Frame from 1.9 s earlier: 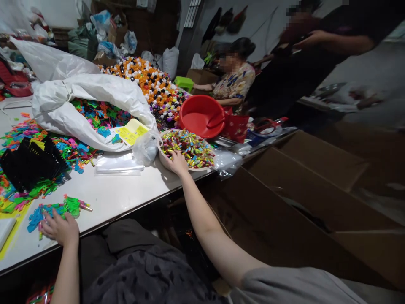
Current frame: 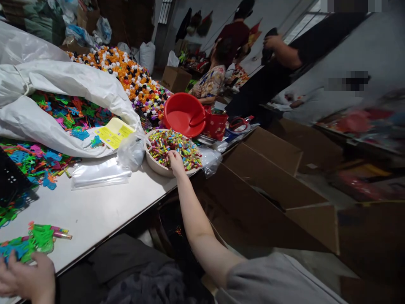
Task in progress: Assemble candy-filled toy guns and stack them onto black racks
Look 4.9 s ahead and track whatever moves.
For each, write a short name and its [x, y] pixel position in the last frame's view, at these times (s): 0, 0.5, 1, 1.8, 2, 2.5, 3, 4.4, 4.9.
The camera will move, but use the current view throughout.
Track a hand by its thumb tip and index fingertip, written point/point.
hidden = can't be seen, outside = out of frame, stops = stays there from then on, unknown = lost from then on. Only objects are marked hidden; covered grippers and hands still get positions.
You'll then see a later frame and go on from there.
blue toy gun: [80, 133] [80, 133] [80, 133] [69, 214] outside outside outside outside [52, 263]
candy tube: hidden [159, 157] [97, 138] [87, 209] [96, 228] [125, 298] [123, 290] [118, 288] [73, 247]
left hand: [39, 257]/[10, 249] [40, 259]/[8, 258] [44, 257]/[14, 255] [67, 269]/[51, 257] outside/[61, 285] outside outside outside outside
right hand: [169, 151]/[166, 153] [157, 157]/[157, 154] [93, 141]/[93, 135] [79, 209]/[72, 208] [87, 303]/[72, 301] [113, 291]/[116, 293] outside/[127, 288] outside/[109, 301] [66, 257]/[72, 251]

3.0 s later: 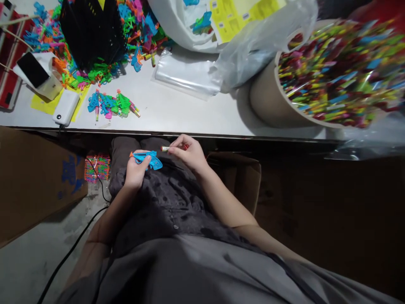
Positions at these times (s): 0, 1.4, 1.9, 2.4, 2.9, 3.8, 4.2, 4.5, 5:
blue toy gun: [147, 160] [146, 154] [126, 114] [119, 105] stops
blue and orange toy gun: [137, 59] [137, 59] [137, 59] [137, 59] [143, 66] [136, 155] [127, 145] [138, 153] [139, 152]
candy tube: [168, 149] [162, 150] [139, 113] [129, 114] stops
candy tube: hidden hidden hidden hidden hidden [170, 151] [165, 156] [158, 152] [158, 152]
left hand: [152, 155]/[148, 154] [151, 151]/[148, 150] [125, 134]/[122, 133] unknown
right hand: [166, 149]/[172, 150] [157, 153]/[154, 151] [135, 114]/[138, 115] [134, 75]/[138, 68] [139, 74]/[140, 78] [167, 155]/[166, 148] [163, 160]/[160, 158] [155, 157]/[153, 151] [154, 154]/[151, 149]

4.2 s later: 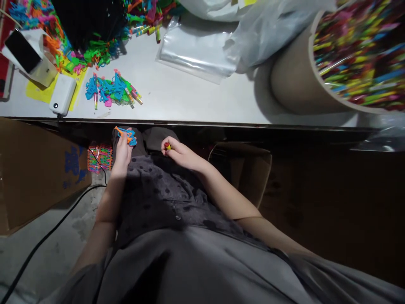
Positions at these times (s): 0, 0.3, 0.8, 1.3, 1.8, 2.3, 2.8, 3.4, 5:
blue and orange toy gun: [127, 136] [138, 145] [139, 144] [142, 141] [128, 97] [106, 85] stops
blue and green toy gun: outside outside outside outside outside outside outside [165, 132] [149, 151]
candy tube: [168, 147] [160, 143] [159, 143] [160, 141] [147, 100] hidden hidden hidden hidden
left hand: [125, 132]/[130, 129] [144, 144]/[140, 141] [146, 141]/[141, 141] [148, 138]/[142, 139] [110, 113]/[103, 108] [98, 92]/[89, 86] [98, 97]/[89, 90] [162, 135]/[165, 129] [154, 153]/[152, 150]
right hand: [165, 152]/[162, 150] [157, 149]/[154, 142] [156, 145]/[153, 140] [157, 145]/[153, 141] [142, 102]/[139, 98] [161, 39]/[157, 34] [209, 1]/outside [170, 139]/[168, 141] [162, 142]/[163, 138]

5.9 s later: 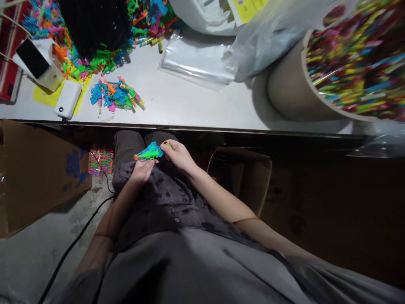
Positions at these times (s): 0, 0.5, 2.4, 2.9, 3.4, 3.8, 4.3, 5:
blue and green toy gun: [149, 153] [149, 152] [96, 94] stops
blue toy gun: hidden hidden hidden hidden hidden hidden outside [150, 125]
candy tube: [169, 146] [165, 151] hidden hidden hidden hidden hidden [106, 103]
left hand: [154, 160]/[153, 151] [157, 152]/[152, 151] [96, 102]/[89, 95] [97, 95]/[90, 89] [97, 94]/[90, 89] [98, 94]/[91, 89] [98, 95]/[91, 91] [170, 137]/[152, 122]

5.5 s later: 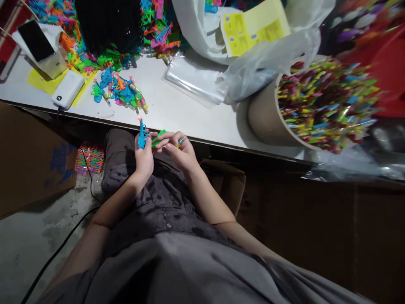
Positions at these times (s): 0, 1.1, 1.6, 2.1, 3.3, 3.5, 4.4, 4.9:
green toy gun: [159, 138] [146, 141] [141, 143] [145, 146] [149, 150] [147, 143] [151, 99] [151, 99]
blue toy gun: [142, 136] [135, 139] [132, 134] [137, 136] [139, 141] [137, 134] [144, 138] [145, 130]
candy tube: [181, 140] [162, 140] [165, 143] [159, 135] [162, 146] [159, 137] [162, 105] [162, 105]
left hand: [150, 135]/[147, 130] [131, 138]/[138, 137] [144, 138]/[142, 135] [150, 140]/[147, 137] [151, 144]/[150, 142] [144, 137]/[146, 136] [148, 137]/[153, 134] [142, 129]/[148, 128]
right hand: [168, 145]/[175, 146] [153, 139]/[163, 147] [169, 128]/[163, 141] [159, 134]/[161, 136] [156, 146]/[158, 146] [154, 137]/[155, 136] unknown

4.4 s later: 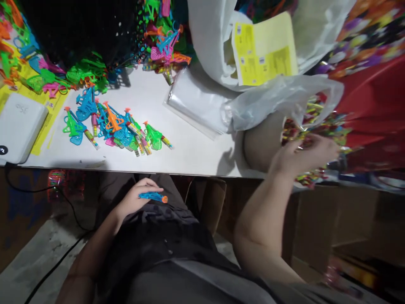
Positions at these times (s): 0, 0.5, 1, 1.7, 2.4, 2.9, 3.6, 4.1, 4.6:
blue toy gun: [153, 197] [153, 188] [183, 218] [175, 227] [158, 227] [170, 229] [175, 231] [170, 232] [151, 227]
candy tube: hidden hidden hidden hidden hidden hidden [228, 191] [186, 224] [181, 225]
left hand: [158, 196]/[163, 189] [152, 193]/[155, 180] [191, 221]/[187, 213] [171, 220]/[173, 215] [163, 227]/[150, 216] [179, 244]/[146, 205] [180, 236]/[166, 229] [180, 239]/[163, 218] [163, 232]/[144, 217]

